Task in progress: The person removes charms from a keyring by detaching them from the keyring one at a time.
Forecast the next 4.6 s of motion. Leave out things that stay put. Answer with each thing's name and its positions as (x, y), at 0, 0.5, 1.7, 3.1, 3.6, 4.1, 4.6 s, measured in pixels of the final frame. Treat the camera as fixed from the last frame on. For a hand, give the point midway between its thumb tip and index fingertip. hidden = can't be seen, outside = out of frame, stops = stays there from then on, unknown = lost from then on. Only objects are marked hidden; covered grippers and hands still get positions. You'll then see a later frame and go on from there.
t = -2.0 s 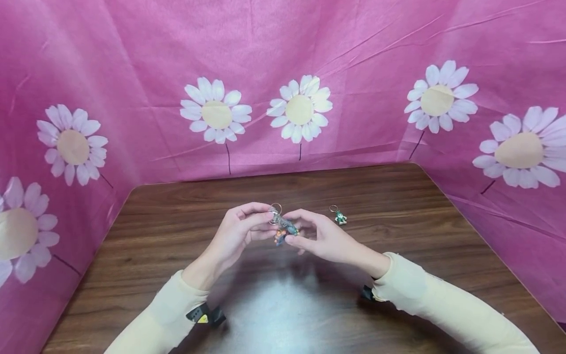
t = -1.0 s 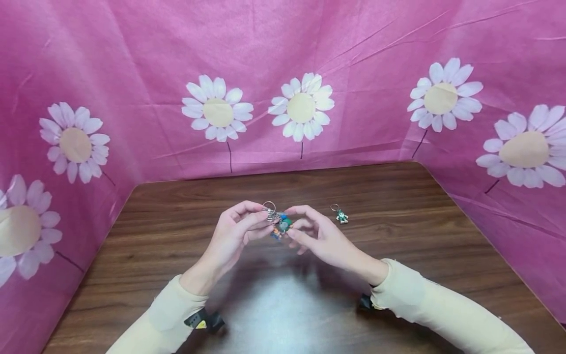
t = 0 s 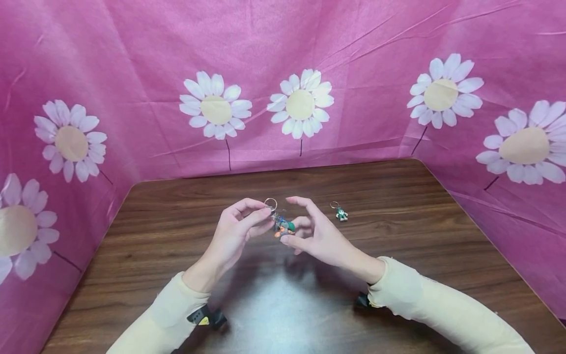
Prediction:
metal keyring with key and dark green charm: (273, 211) (271, 221) (275, 227) (281, 229) (279, 231) (278, 235) (277, 238)
orange and blue-grey charm: (283, 232) (293, 227) (297, 237) (302, 239) (304, 240) (303, 244) (302, 249)
blue turtle charm: (280, 222) (277, 239) (279, 242) (284, 241) (273, 251) (275, 253) (268, 252)
left hand: (272, 211) (271, 216) (276, 224) (283, 231) (283, 231) (283, 233) (281, 238)
right hand: (288, 222) (296, 229) (287, 232) (289, 231) (292, 231) (290, 235) (287, 242)

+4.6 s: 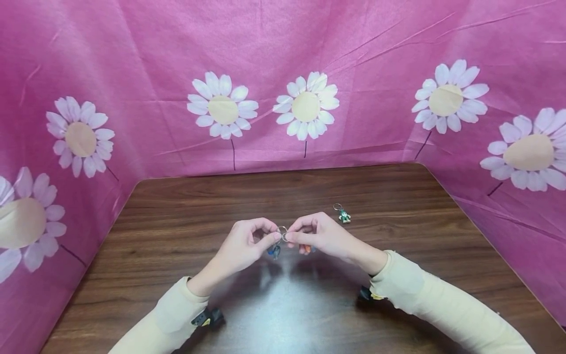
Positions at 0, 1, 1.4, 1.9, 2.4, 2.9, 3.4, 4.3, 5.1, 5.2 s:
metal keyring with key and dark green charm: (281, 237) (281, 239) (284, 236) (283, 231) (284, 239) (281, 238) (283, 250) (286, 258) (268, 245) (265, 247)
orange and blue-grey charm: (306, 249) (309, 251) (316, 243) (312, 240) (312, 241) (313, 244) (315, 258) (307, 244) (317, 234) (326, 231)
blue turtle charm: (272, 251) (276, 254) hidden hidden hidden (272, 248) (275, 259) hidden (253, 255) (250, 256)
left hand: (285, 238) (286, 241) (290, 236) (290, 234) (290, 242) (287, 237) (289, 251) (291, 258) (274, 246) (270, 248)
right hand: (291, 241) (292, 243) (295, 234) (293, 230) (294, 231) (297, 236) (302, 256) (295, 235) (314, 222) (323, 217)

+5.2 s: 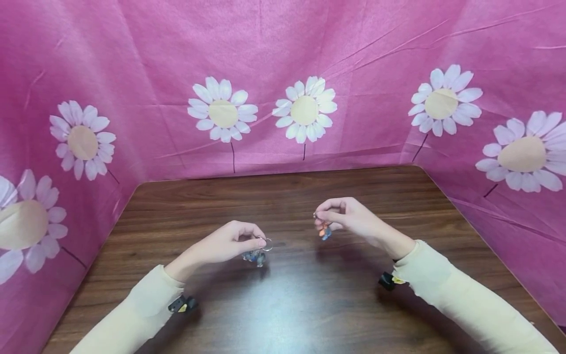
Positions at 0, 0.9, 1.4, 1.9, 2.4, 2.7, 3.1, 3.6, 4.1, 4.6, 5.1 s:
metal keyring with key and dark green charm: (264, 248) (250, 253) (250, 252) (259, 246) (268, 245) (273, 249) (273, 243) (270, 222) (281, 208) stops
orange and blue-grey charm: (325, 232) (359, 219) stops
blue turtle charm: (250, 257) (239, 263) (238, 263) (248, 257) (257, 256) (262, 261) (262, 255) (263, 238) (283, 225) stops
left hand: (269, 248) (254, 254) (254, 253) (264, 248) (273, 247) (278, 251) (278, 244) (275, 222) (284, 206) stops
right hand: (322, 218) (363, 205) (363, 206) (363, 206) (362, 205) (364, 205) (364, 202) (340, 205) (290, 238) (284, 230) (283, 231)

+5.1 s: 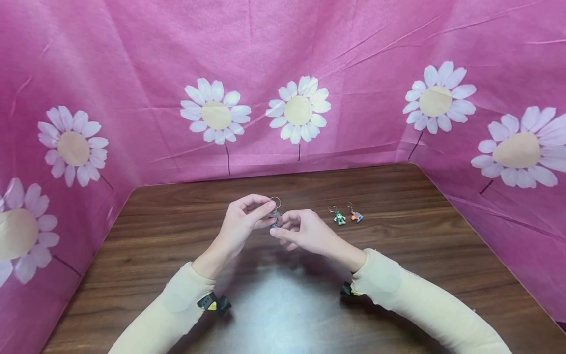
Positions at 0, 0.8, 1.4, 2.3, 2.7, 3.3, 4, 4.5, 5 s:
metal keyring with key and dark green charm: (275, 208) (274, 210) (277, 214) (281, 220) (279, 223) (278, 231) (282, 236) (286, 230) (284, 228)
blue turtle charm: (275, 227) (284, 233) (296, 228) (300, 227) (299, 233) (301, 233) hidden hidden (305, 232)
left hand: (278, 205) (277, 206) (278, 210) (282, 220) (281, 221) (282, 230) (287, 235) (291, 238) (288, 229)
right hand: (278, 233) (287, 231) (288, 222) (291, 223) (288, 227) (290, 229) (291, 234) (294, 227) (293, 226)

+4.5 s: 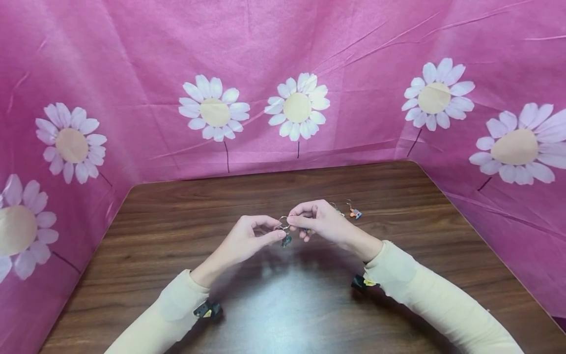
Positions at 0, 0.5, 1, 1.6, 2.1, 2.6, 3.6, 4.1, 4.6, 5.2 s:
metal keyring with key and dark green charm: (285, 227) (283, 225) (280, 235) (280, 242) (285, 253) (276, 248) (277, 250) (283, 251) (287, 249) (275, 245)
blue turtle charm: hidden (304, 229) (303, 234) (302, 240) (302, 233) (303, 233) (373, 216) stops
left hand: (290, 235) (287, 226) (285, 236) (285, 243) (288, 255) (278, 249) (279, 250) (286, 250) (290, 248) (278, 244)
right hand: (293, 224) (292, 223) (292, 237) (292, 235) (292, 226) (299, 224) (372, 204) stops

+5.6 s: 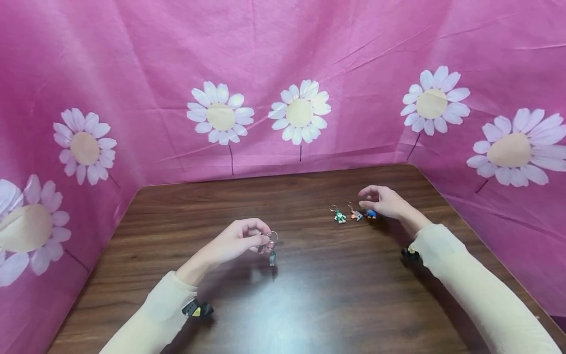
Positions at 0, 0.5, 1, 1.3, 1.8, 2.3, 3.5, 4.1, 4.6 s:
metal keyring with key and dark green charm: (273, 243) (284, 226) (283, 224) (282, 226) (282, 228) (282, 231) (287, 228) stops
left hand: (273, 240) (285, 227) (284, 225) (282, 226) (284, 228) (284, 233) (287, 230) (288, 242) (284, 225)
right hand: (365, 201) (298, 242) (287, 240) (288, 235) (288, 234) (289, 238) (296, 231) (296, 235) (296, 236)

